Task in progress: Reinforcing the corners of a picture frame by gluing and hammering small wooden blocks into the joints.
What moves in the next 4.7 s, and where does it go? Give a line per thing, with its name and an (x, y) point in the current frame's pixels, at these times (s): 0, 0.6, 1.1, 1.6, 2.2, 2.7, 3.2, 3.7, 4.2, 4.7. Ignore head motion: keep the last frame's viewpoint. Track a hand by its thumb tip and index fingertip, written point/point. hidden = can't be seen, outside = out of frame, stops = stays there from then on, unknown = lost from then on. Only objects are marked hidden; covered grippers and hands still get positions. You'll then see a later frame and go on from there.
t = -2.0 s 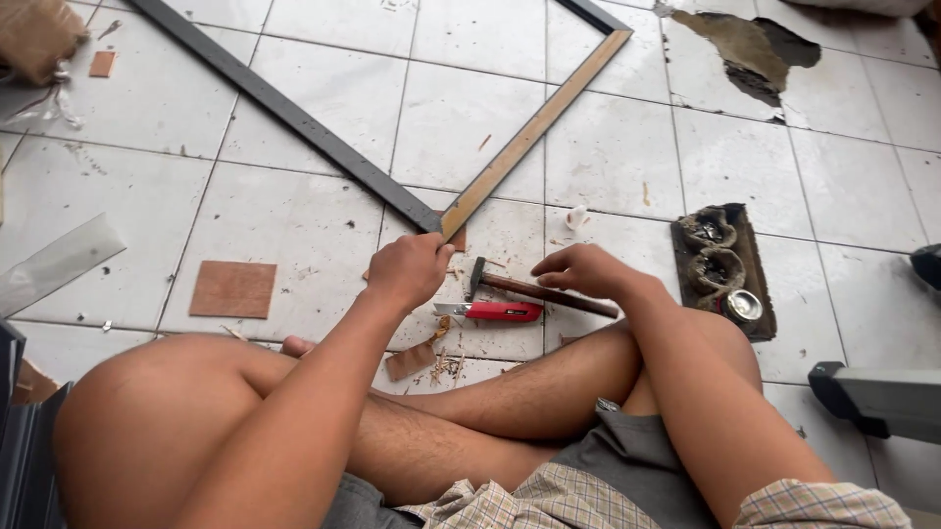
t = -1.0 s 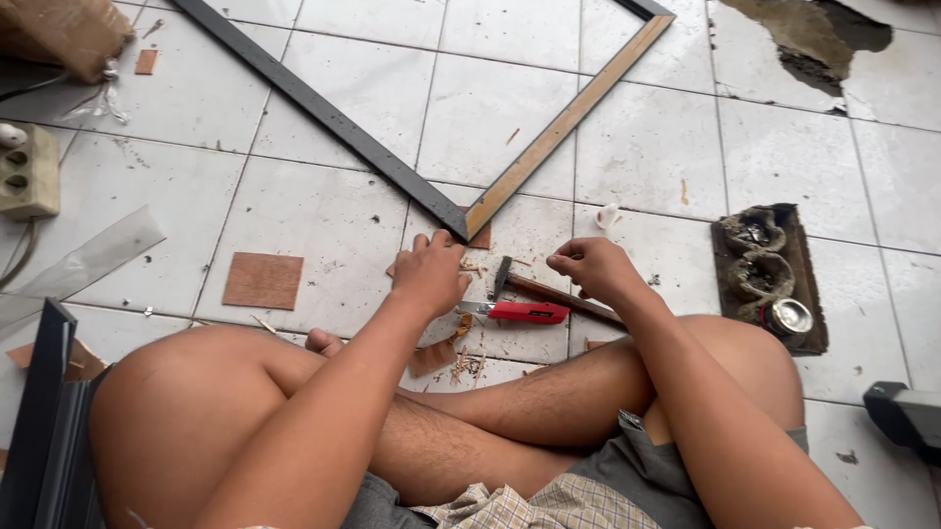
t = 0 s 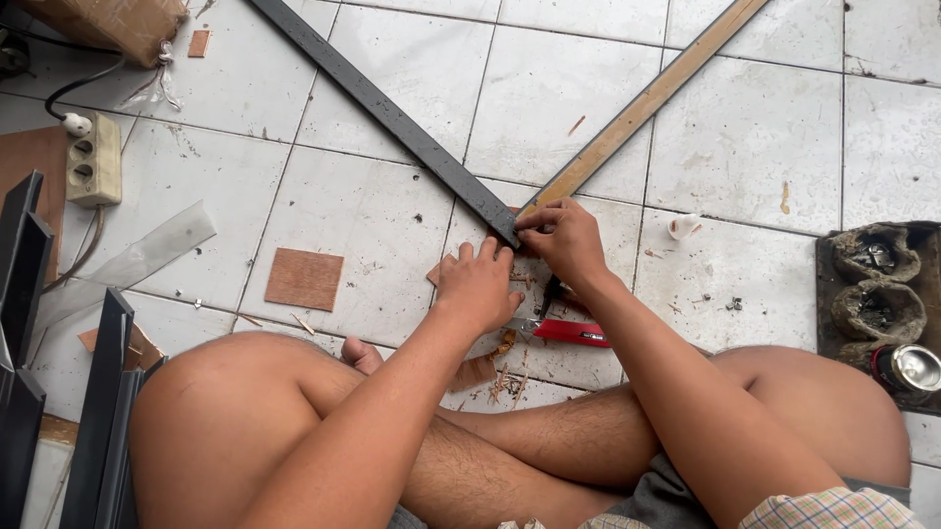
small hammer with wooden handle: (560, 292) (560, 292) (560, 292) (572, 311) (562, 240) (526, 236) (550, 222) (523, 231) (528, 235) (603, 288)
left hand: (511, 295)/(499, 255) (513, 299)/(505, 254) (512, 306)/(509, 256) (512, 308)/(511, 254) (523, 296)/(517, 247) (511, 288)/(522, 250) (511, 289)/(521, 253) (512, 290)/(520, 256) (509, 296)/(518, 256) (436, 293)/(432, 291)
right hand: (524, 237)/(517, 225) (553, 225)/(561, 210) (580, 264)/(584, 250) (584, 317)/(592, 300) (572, 257)/(571, 217) (554, 264)/(537, 226) (564, 252)/(560, 202) (550, 264)/(534, 224) (556, 270)/(545, 233) (582, 307)/(579, 274)

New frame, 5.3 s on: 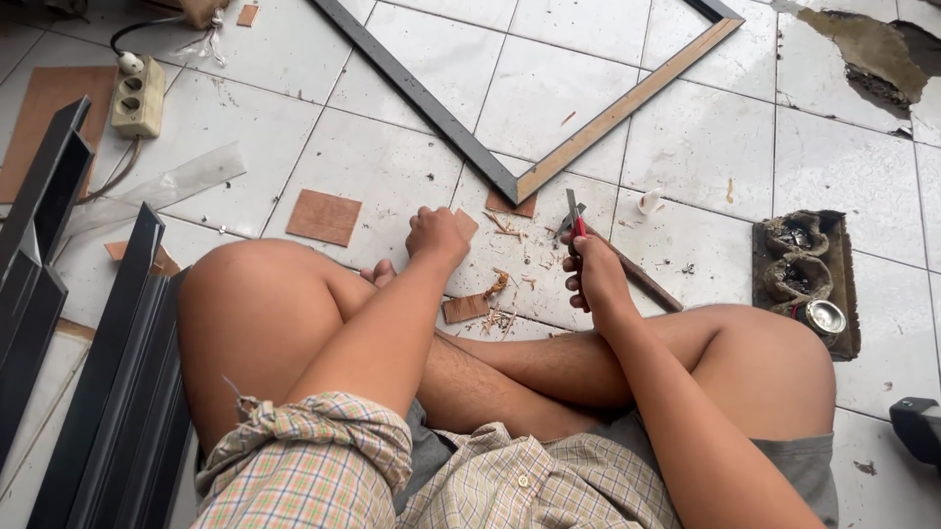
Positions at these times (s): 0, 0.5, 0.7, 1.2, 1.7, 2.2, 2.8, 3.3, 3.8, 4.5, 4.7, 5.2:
red utility knife: (578, 228) (578, 226) (574, 226) (562, 236) (524, 246) (518, 240) (525, 266) (559, 266) (546, 254) (515, 248) stops
small plywood corner piece: (463, 225) (462, 204) (496, 222) (513, 243) stops
left hand: (456, 238)/(444, 226) (454, 216)/(449, 211) (486, 235)/(490, 237) (486, 249)/(472, 255) (502, 251)/(499, 245) (503, 252)/(497, 252) (494, 252)/(492, 256) (501, 251)/(497, 242) (482, 232)/(487, 225) (495, 250)/(490, 258) stops
right hand: (579, 239)/(564, 239) (580, 235)/(565, 239) (576, 233)/(564, 237) (549, 241)/(550, 249) (526, 260)/(534, 268) (516, 259)/(527, 267) (535, 301)/(543, 299) (554, 283)/(557, 292) (539, 271)/(544, 271) (518, 263)/(529, 269) stops

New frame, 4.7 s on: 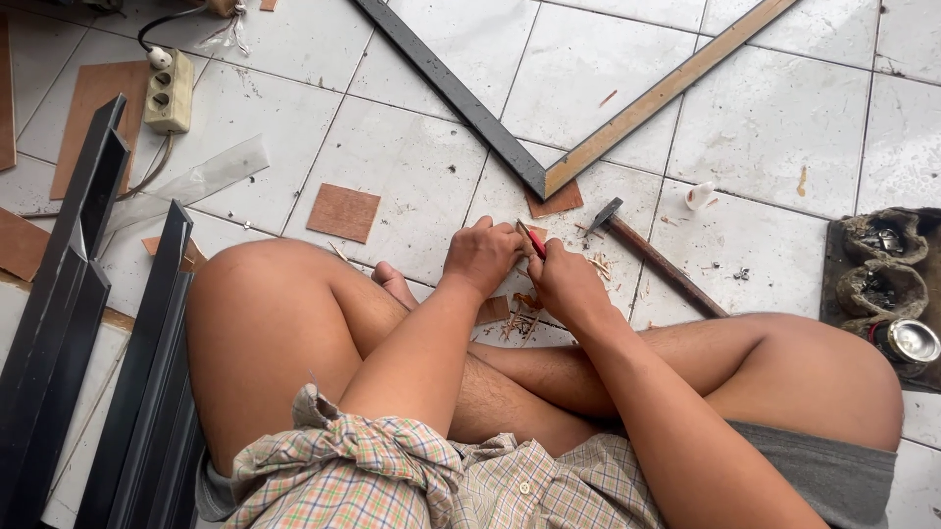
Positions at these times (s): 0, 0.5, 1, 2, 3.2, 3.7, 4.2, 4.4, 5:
red utility knife: (535, 244) (534, 240) (565, 290) (595, 243) (583, 242) (566, 261) (560, 277) (561, 278) (553, 275)
left hand: (518, 246)/(511, 250) (518, 245)/(513, 246) (511, 245)/(508, 242) (535, 250)/(537, 247) (532, 235)/(538, 251) (507, 232)/(521, 252) stops
right hand: (537, 259)/(552, 264) (535, 261)/(551, 266) (567, 311)/(585, 315) (581, 274)/(587, 266) (558, 254)/(564, 257) (557, 274)/(567, 271) (562, 286)/(572, 289) (562, 285)/(573, 287) (551, 278)/(564, 289)

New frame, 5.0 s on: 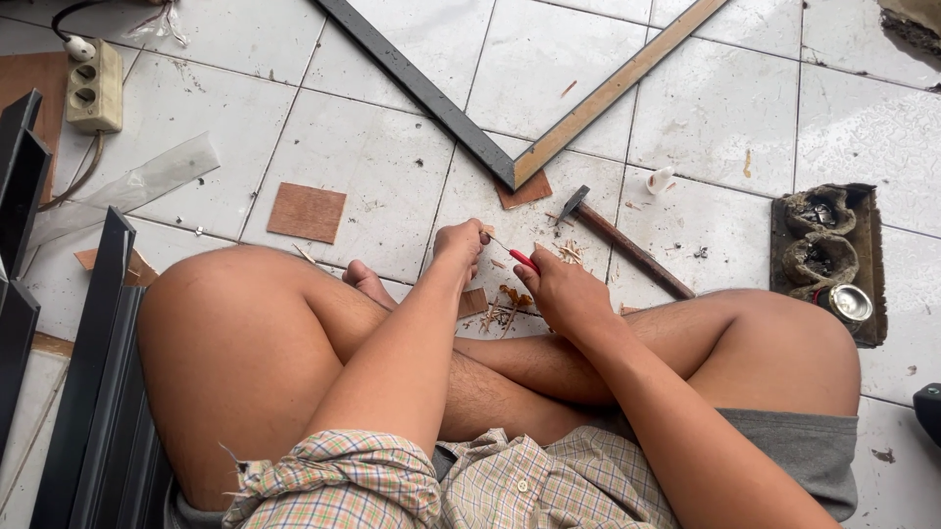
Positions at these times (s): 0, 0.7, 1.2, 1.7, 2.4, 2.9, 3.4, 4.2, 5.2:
red utility knife: (522, 260) (522, 258) (563, 227) (552, 239) (525, 264) (520, 266) (510, 264) (518, 259) (514, 287)
small plywood corner piece: (487, 232) (486, 236) (523, 242) (491, 226) (475, 239) (479, 238) (481, 236) (480, 223) (533, 202)
left hand: (477, 230)/(485, 241) (475, 236)/(484, 247) (525, 234)/(520, 251) (495, 230)/(486, 240) (469, 234)/(470, 244) (469, 238)/(480, 247) (469, 237)/(480, 247) (471, 221)/(476, 231) (534, 211)/(532, 202)
right hand: (521, 263)/(533, 273) (521, 264)/(536, 274) (530, 238)/(548, 257) (536, 247)/(544, 275) (525, 273)/(531, 274) (518, 273)/(527, 278) (511, 269)/(527, 279) (524, 275)/(535, 264) (594, 186)/(578, 218)

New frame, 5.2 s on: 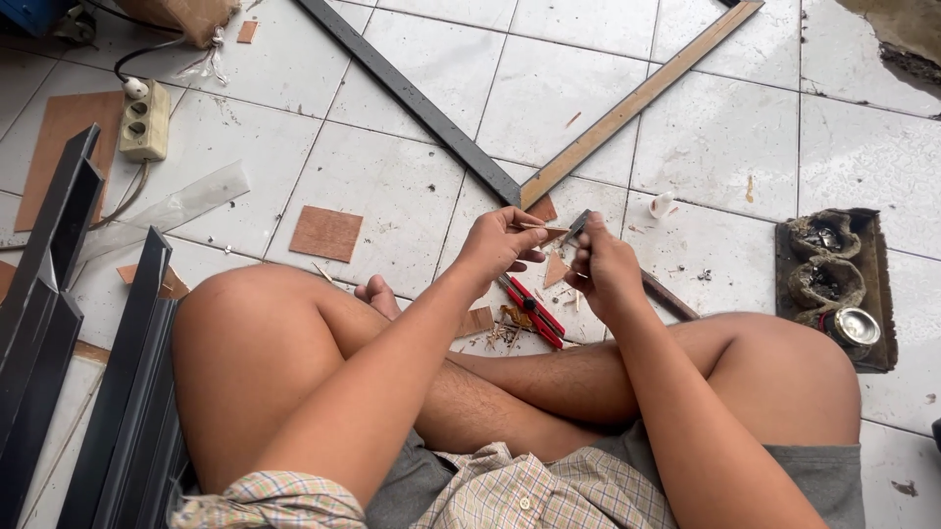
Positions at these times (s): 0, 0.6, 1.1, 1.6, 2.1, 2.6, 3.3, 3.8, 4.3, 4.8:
small plywood corner piece: (541, 228) (533, 206) (542, 188) (519, 197) (523, 202) (520, 197) (523, 199) (524, 201) stops
small white glue bottle: (662, 206) (662, 206) (662, 206) (662, 206) (658, 200) (562, 200) (549, 204) stops
left hand: (542, 236)/(541, 228) (523, 202)/(512, 203) (530, 186)/(531, 179) (504, 197)/(505, 191) (512, 207)/(511, 198) (513, 205)/(507, 193) (517, 207)/(511, 196) (516, 209)/(509, 197) (517, 212)/(514, 197) (518, 209)/(520, 201)
right hand: (597, 213)/(583, 243) (547, 201)/(548, 210) (559, 186)/(553, 174) (717, 185)/(728, 184) (642, 196)/(645, 198) (544, 207)/(549, 207) (538, 203)/(546, 212) stops

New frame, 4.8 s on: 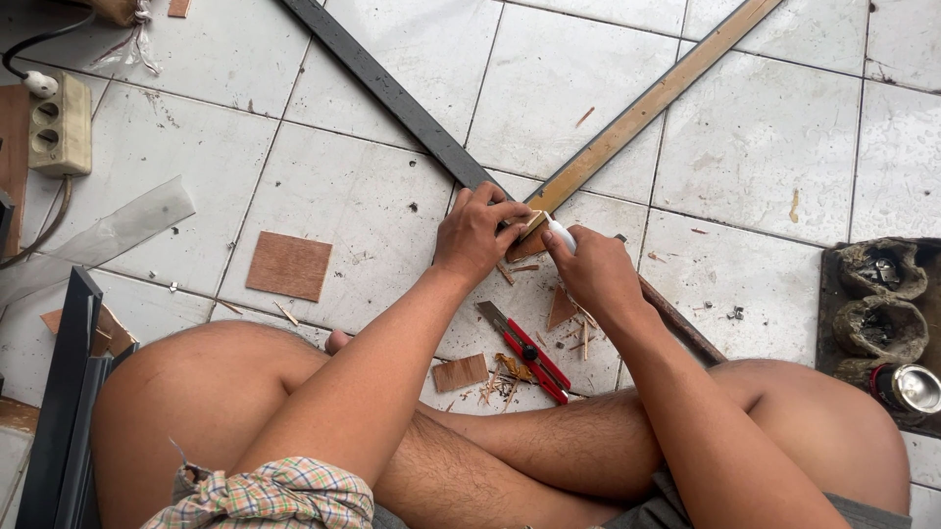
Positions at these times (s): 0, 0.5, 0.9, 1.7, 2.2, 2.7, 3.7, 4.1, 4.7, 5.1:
small white glue bottle: (560, 235) (555, 239) (551, 240) (543, 246) (537, 244) (528, 242) (536, 251) (538, 250) (670, 219) (677, 228)
left hand: (520, 226)/(522, 216) (515, 220)/(523, 217) (512, 222)/(521, 218) (515, 219)/(521, 221) (522, 218)/(519, 192) (524, 226)/(513, 186) (523, 224)/(515, 187) (525, 221)/(512, 188) (523, 211)/(525, 217) (518, 244)/(532, 220)
right hand: (544, 234)/(558, 245) (541, 242)/(556, 249) (538, 246)/(555, 251) (531, 250)/(545, 250) (526, 246)/(536, 247) (517, 247)/(530, 246) (528, 254)/(538, 262) (530, 257)/(542, 264) (658, 229)/(665, 214) (668, 243)/(692, 217)

